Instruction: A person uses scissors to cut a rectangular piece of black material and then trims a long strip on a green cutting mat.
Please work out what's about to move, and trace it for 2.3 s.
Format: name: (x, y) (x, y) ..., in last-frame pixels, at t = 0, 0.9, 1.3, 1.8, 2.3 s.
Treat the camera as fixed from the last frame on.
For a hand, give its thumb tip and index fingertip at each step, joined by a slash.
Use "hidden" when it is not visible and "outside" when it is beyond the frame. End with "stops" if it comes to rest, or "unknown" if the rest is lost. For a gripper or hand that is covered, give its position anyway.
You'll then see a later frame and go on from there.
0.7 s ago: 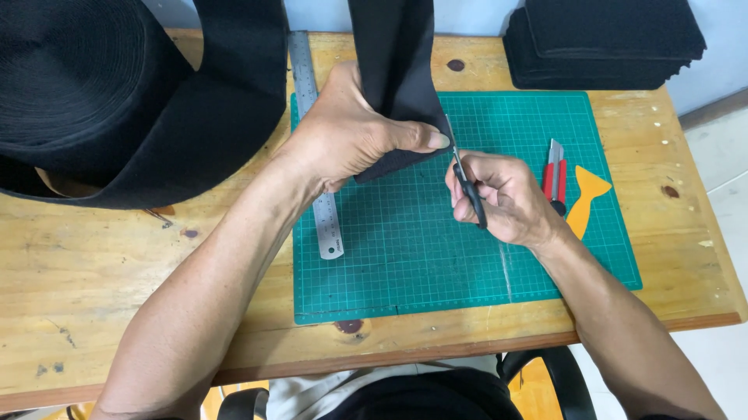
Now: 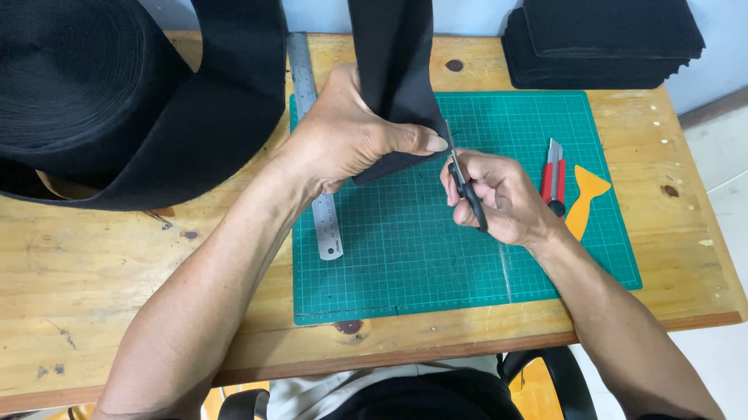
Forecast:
black-handled scissors: (462, 178) (460, 158) stops
long black fabric strip: (395, 73) (384, 63) (365, 59) stops
left hand: (439, 147)/(430, 126) (444, 124)/(425, 102) (455, 104)/(440, 94) (457, 106)/(443, 107) (456, 105)/(434, 104)
right hand: (482, 193)/(455, 207) (445, 176)/(448, 188) (452, 172)/(446, 184) (463, 179)/(447, 190) (452, 181)/(449, 194)

